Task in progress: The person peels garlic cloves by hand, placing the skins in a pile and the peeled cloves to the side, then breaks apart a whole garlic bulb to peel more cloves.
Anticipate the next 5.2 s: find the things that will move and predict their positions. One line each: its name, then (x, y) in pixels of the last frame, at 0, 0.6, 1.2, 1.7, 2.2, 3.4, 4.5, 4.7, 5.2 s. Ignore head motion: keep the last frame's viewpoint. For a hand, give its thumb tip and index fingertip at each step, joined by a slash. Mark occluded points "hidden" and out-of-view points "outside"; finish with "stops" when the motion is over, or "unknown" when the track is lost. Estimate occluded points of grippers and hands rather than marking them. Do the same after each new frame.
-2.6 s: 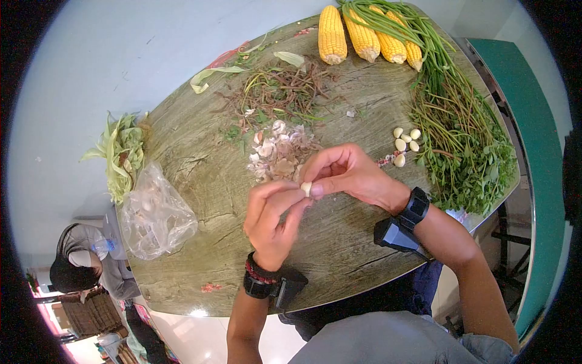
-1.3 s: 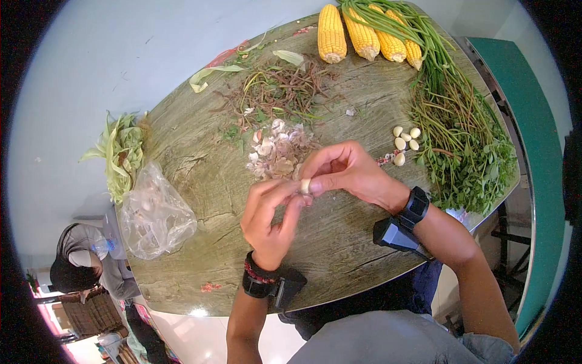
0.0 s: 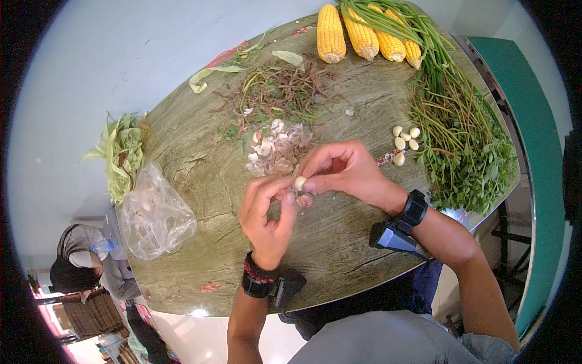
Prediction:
plump garlic clove: (299, 183) (297, 182) (301, 178) (301, 194) (303, 191) (272, 196) (289, 218) (335, 182) (368, 165)
small slender garlic clove: (305, 200) (305, 200) (305, 200) hidden hidden (300, 201) (310, 223) (320, 240) (362, 287)
left hand: (287, 189)/(288, 181) (292, 191)/(289, 188) (277, 183)/(268, 173) (301, 199)/(294, 185) (286, 202)/(279, 200) (280, 198)/(272, 187) (297, 224)/(287, 216) (335, 194)/(334, 179) (374, 173)/(371, 161)
right hand: (308, 186)/(303, 177) (306, 185)/(305, 176) (309, 180)/(305, 172) (309, 192)/(301, 184) (308, 195)/(299, 185) (312, 214)/(309, 201) (311, 230)/(316, 215) (321, 250)/(322, 239) (373, 294)/(360, 290)

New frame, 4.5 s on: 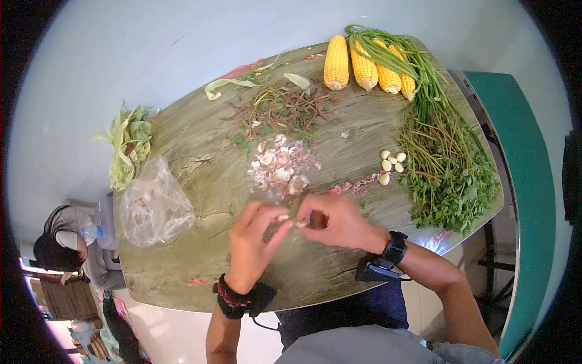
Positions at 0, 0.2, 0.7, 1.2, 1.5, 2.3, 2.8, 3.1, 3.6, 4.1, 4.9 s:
plump garlic clove: (283, 217) (326, 189) (356, 181) (375, 178) stops
small slender garlic clove: (300, 224) (307, 240) (343, 286) (305, 210) (314, 175) (312, 185) (295, 194) (303, 194) (299, 199) (299, 195) (310, 159)
partial garlic bulb: (298, 185) (298, 185) (298, 185) (296, 185) (295, 185) (232, 205) stops
left hand: (289, 224)/(282, 215) (324, 198)/(325, 185) (361, 188)/(359, 178) (297, 183)/(299, 172) (296, 194)/(299, 173) (238, 211)/(230, 197) (293, 203)/(287, 183) (301, 199)/(297, 187) (299, 203)/(292, 194) (285, 194)/(286, 188) (298, 200)/(297, 191)
right hand: (301, 230)/(306, 218) (307, 250)/(309, 241) (353, 293)/(340, 290) (307, 213)/(305, 205) (312, 182)/(316, 173) (311, 193)/(309, 182) (297, 197)/(300, 189) (305, 195)/(308, 189) (304, 202)/(311, 194) (298, 202)/(307, 193) (301, 199)/(306, 192)

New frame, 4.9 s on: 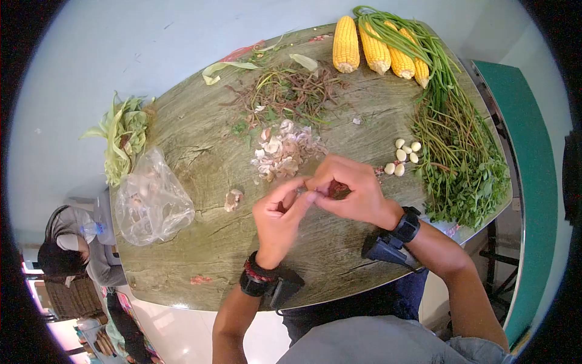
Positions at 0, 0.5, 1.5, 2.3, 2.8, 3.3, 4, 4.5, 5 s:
small slender garlic clove: (323, 148) (330, 124) (305, 185) hidden hidden (311, 193) (311, 193) (310, 186) (312, 187)
left hand: (309, 193)/(308, 183) (289, 184)/(291, 200) (311, 195)/(301, 172) (322, 206)/(324, 195) (316, 207)/(326, 195) (313, 203)/(306, 176) (307, 201)/(299, 182) (298, 197)/(298, 184) (301, 198)/(304, 185)
right hand: (314, 193)/(319, 186) (337, 154)/(336, 150) (314, 181)/(309, 182) (303, 214)/(312, 186) (308, 206)/(327, 194) (316, 185)/(309, 196) (318, 191)/(302, 186) (318, 184)/(304, 177) (316, 183)/(307, 179)

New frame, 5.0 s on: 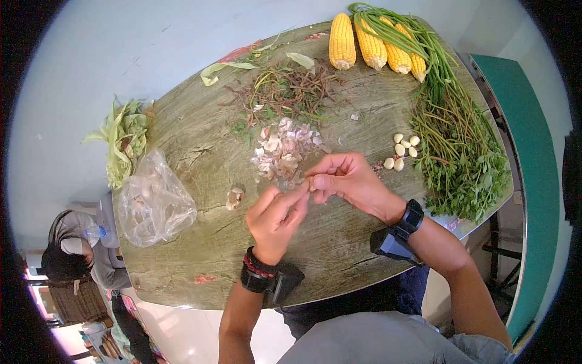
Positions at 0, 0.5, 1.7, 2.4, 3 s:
left hand: (301, 194)/(303, 182) (299, 195)/(301, 189) (296, 188)/(294, 176) (296, 190)/(291, 177) (295, 190)/(294, 181)

